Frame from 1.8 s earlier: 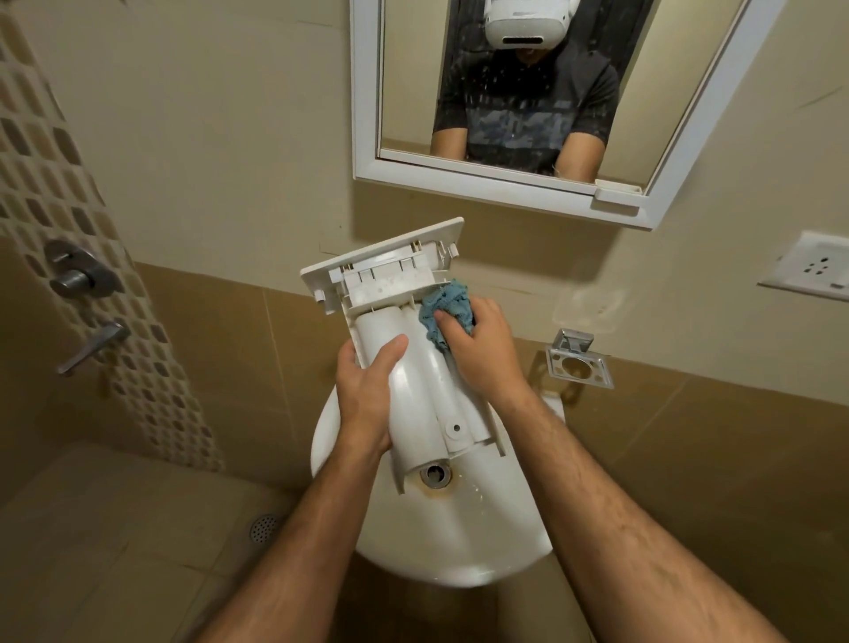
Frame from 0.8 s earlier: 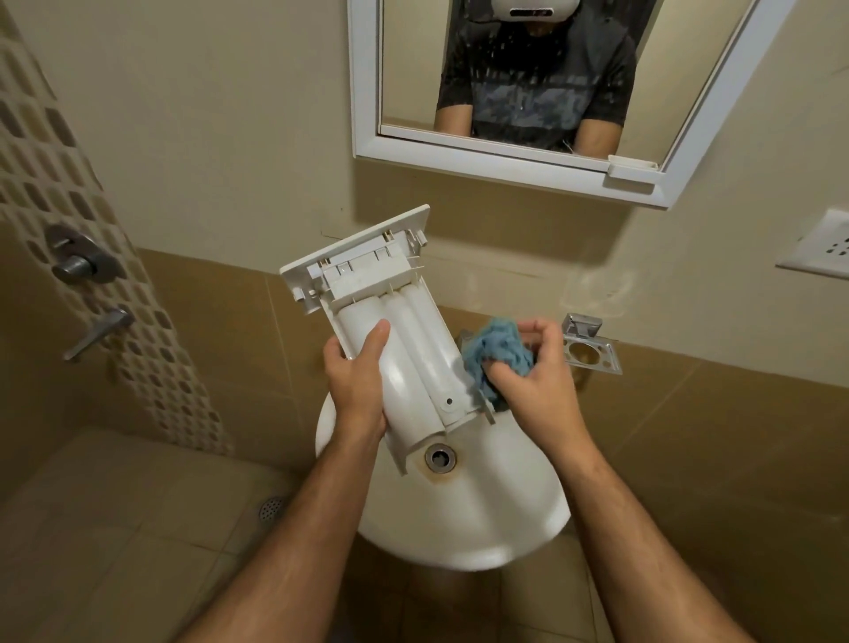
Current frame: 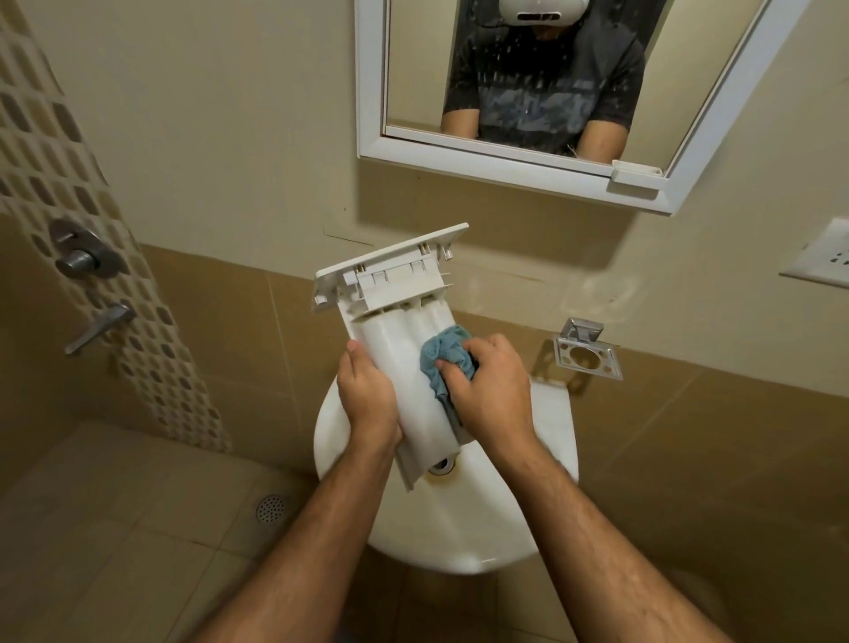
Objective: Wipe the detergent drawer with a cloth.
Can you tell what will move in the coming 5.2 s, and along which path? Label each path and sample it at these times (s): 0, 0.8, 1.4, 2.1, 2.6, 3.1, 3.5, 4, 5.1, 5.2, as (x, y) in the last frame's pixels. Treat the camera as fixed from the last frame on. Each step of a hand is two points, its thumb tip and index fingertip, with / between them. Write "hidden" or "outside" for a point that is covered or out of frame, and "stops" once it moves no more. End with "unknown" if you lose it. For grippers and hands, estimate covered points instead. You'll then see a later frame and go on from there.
white plastic detergent drawer: (405, 347) (390, 332) (411, 352) (417, 343) (428, 350) (419, 352) (418, 347) (415, 357) (402, 362) (404, 361)
blue cloth: (447, 361) (451, 364) (482, 416) (405, 315) (430, 335) (429, 355) (426, 353) (454, 424) (410, 362) (416, 375)
left hand: (350, 341)/(377, 340) (342, 329)/(369, 326) (361, 337)/(370, 337) (372, 326)/(399, 315) (385, 325)/(415, 325) (375, 329)/(404, 331) (374, 322)/(403, 322) (375, 327)/(384, 329) (354, 317)/(416, 329) (373, 318)/(410, 331)
right hand: (441, 353)/(452, 352) (448, 364)/(462, 353) (475, 416)/(482, 419) (392, 298)/(407, 291) (417, 327)/(446, 321) (431, 333)/(441, 342) (422, 343)/(438, 341) (439, 418)/(456, 416) (403, 382)/(392, 376) (408, 401)/(403, 398)

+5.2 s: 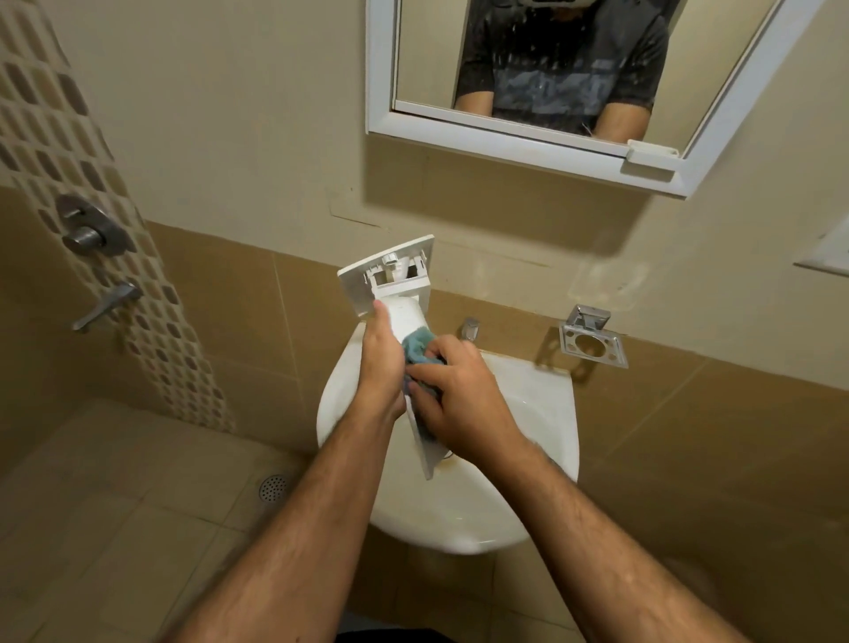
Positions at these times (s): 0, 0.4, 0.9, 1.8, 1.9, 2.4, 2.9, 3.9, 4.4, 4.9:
white plastic detergent drawer: (409, 342) (416, 334) (424, 357) (446, 373) (442, 375) (434, 367) (441, 361) (444, 391) (432, 390) (421, 390)
blue cloth: (421, 355) (431, 400) (471, 357) (425, 265) (427, 265) (429, 262) (475, 253) (413, 263) (380, 300) (411, 349)
left hand: (378, 297)/(415, 312) (386, 295)/(391, 305) (384, 315)/(399, 323) (393, 316)/(431, 330) (388, 315)/(426, 332) (375, 313)/(416, 321) (381, 319)/(428, 330) (402, 323)/(427, 328) unknown
right hand: (412, 381)/(407, 378) (426, 428)/(424, 424) (470, 356)/(461, 350) (422, 277)/(416, 261) (426, 276)/(418, 260) (425, 277)/(416, 262) (471, 249)/(475, 227) (401, 288)/(400, 284) (377, 323)/(376, 319) (393, 278)/(398, 280)

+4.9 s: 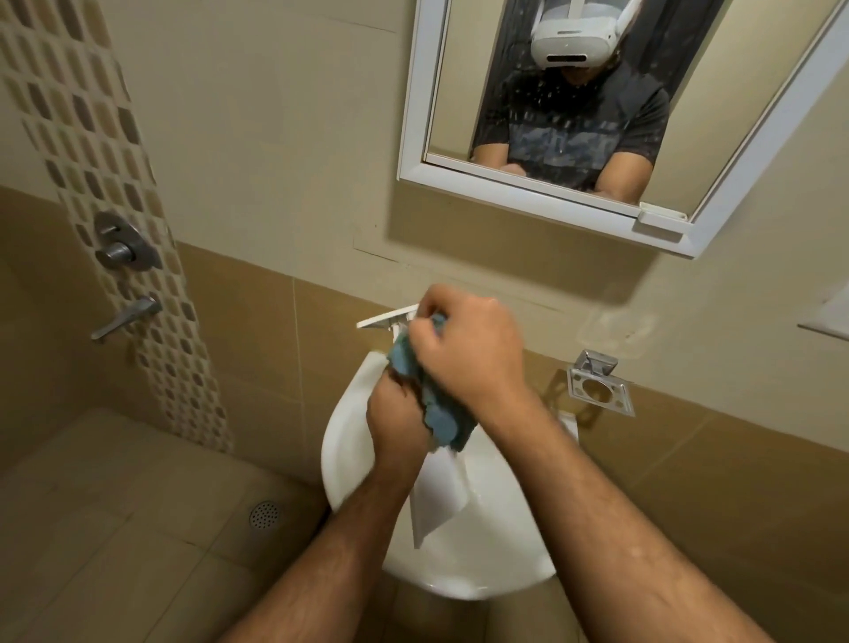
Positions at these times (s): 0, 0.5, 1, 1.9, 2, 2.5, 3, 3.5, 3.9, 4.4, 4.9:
white plastic detergent drawer: (432, 424) (434, 357) (435, 379) (461, 372) (463, 377) (443, 374) (447, 366) (457, 359) (458, 368) (456, 369) (456, 343)
blue cloth: (430, 384) (496, 405) (518, 460) (551, 384) (525, 350) (421, 303) (421, 288) (433, 308) (429, 331) (418, 332) (492, 393)
left hand: (414, 380)/(422, 374) (420, 377)/(429, 381) (348, 323)/(409, 335) (431, 295)/(456, 315) (432, 294)/(458, 317) (408, 270)/(449, 291) (410, 262)/(455, 284) (447, 271)/(455, 291) (448, 303)/(446, 311) (455, 306)/(451, 317) (433, 289)/(430, 293)
right hand: (418, 316)/(422, 318) (481, 331)/(476, 345) (497, 389)/(484, 387) (595, 321)/(579, 326) (569, 283)/(556, 285) (418, 291)/(431, 264) (402, 311)/(423, 268) (423, 329)/(422, 296) (435, 365)/(423, 331) (425, 361)/(414, 336) (491, 428)/(493, 389)

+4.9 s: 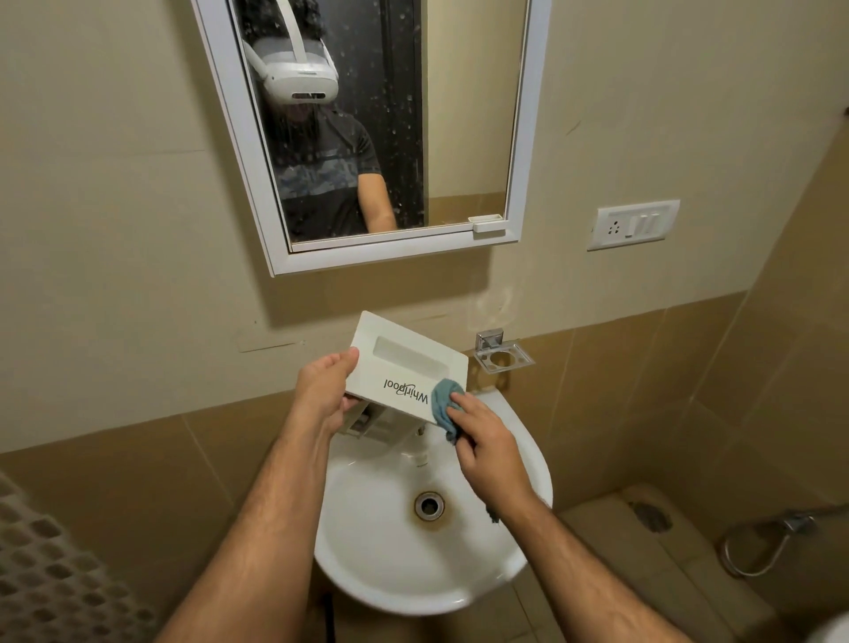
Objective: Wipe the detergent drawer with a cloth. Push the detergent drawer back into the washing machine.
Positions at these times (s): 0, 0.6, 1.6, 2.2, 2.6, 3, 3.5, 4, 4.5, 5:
white plastic detergent drawer: (401, 387) (405, 381) (417, 421) (413, 422) (398, 467) (382, 445) (392, 419) (415, 437) (354, 546) outside
blue cloth: (448, 408) (462, 371) (425, 405) (486, 452) (488, 479) (452, 484) (469, 491) (545, 429) (421, 503) outside
left hand: (357, 354)/(358, 359) (353, 350)/(358, 358) (376, 358)/(384, 376) (372, 356)/(378, 375) (427, 388)/(417, 399) (395, 370)/(391, 364) (368, 410)/(408, 447) (428, 463)/(440, 467) (376, 601)/(356, 582) outside
right hand: (463, 435)/(447, 405) (474, 396)/(466, 361) (421, 404)/(403, 367) (436, 387)/(469, 378) (427, 425)/(444, 415) (425, 412)/(439, 416) (450, 428)/(455, 423) (539, 377)/(536, 377) (395, 469)/(408, 489) outside

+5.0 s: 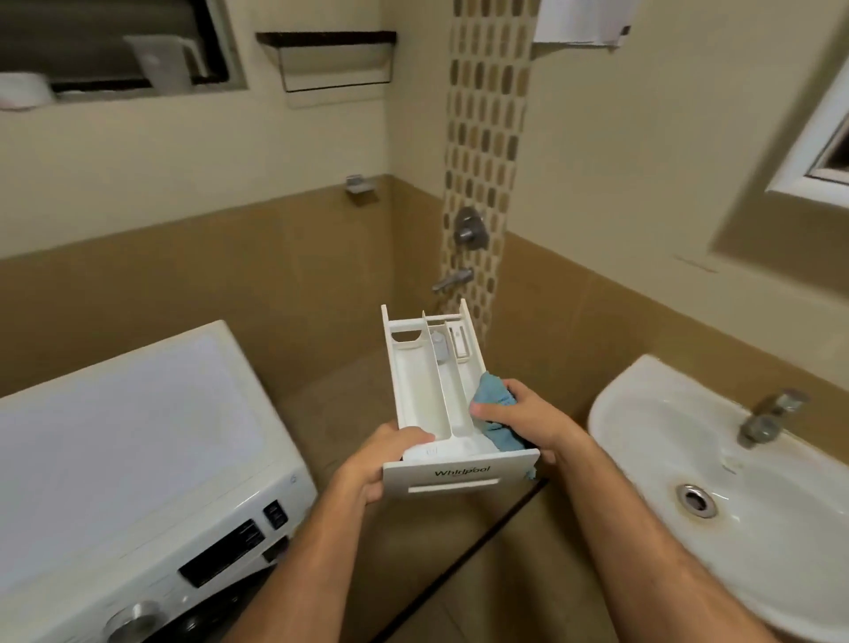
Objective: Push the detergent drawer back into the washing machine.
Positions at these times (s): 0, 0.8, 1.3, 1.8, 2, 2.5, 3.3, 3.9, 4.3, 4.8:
white plastic detergent drawer: (443, 400) (155, 480) outside outside outside outside outside outside outside outside
blue cloth: (497, 411) (231, 479) (92, 561) outside outside outside outside stops
left hand: (431, 446)/(436, 440) outside/(73, 539) outside outside outside outside outside outside outside outside
right hand: (469, 411)/(483, 396) (219, 494)/(223, 474) (77, 573)/(81, 549) outside outside outside outside stops

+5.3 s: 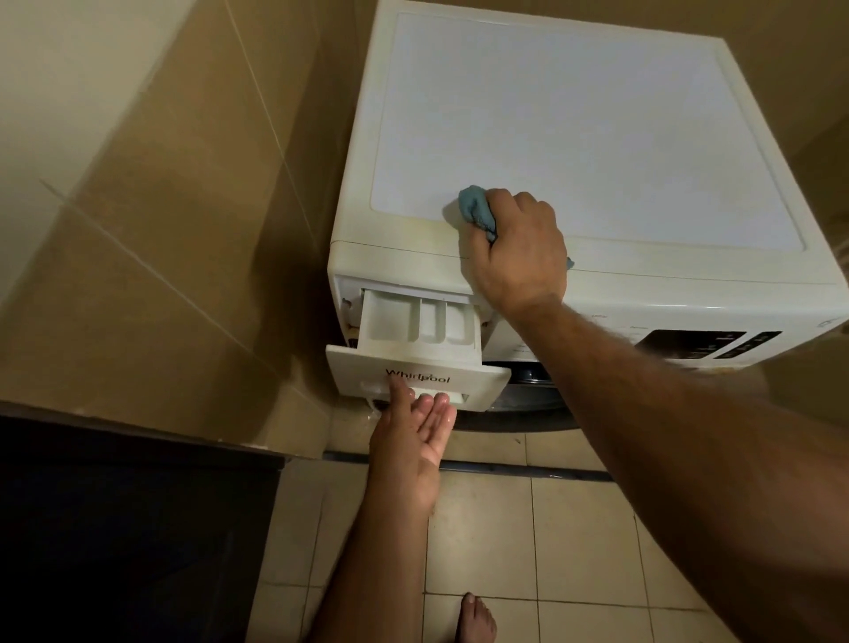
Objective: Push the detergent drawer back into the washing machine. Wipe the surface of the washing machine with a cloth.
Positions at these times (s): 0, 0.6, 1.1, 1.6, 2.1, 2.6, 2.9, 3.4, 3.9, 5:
white plastic detergent drawer: (419, 342) (417, 315) (417, 316) (415, 331) (416, 385) (418, 381) (420, 350) (415, 313) stops
blue cloth: (479, 212) (486, 211) (484, 210) (485, 211) (484, 211) (485, 211) (486, 210) (487, 212) (510, 218) (372, 424)
left hand: (403, 376)/(426, 389) (402, 303)/(418, 320) (376, 274)/(408, 283) (318, 331)/(392, 313) (319, 461)/(391, 422) (397, 444)/(400, 417) (400, 376)/(406, 364) (402, 302)/(421, 304) (431, 332)/(453, 330) (356, 390)/(328, 409)
right hand: (483, 224)/(487, 214) (485, 216)/(489, 213) (486, 219)/(488, 215) (486, 219)/(491, 215) (487, 220)/(490, 215) (488, 221)/(490, 216) (488, 217)/(491, 219) (487, 219)/(488, 218) (514, 207)/(505, 213) (411, 447)/(398, 444)

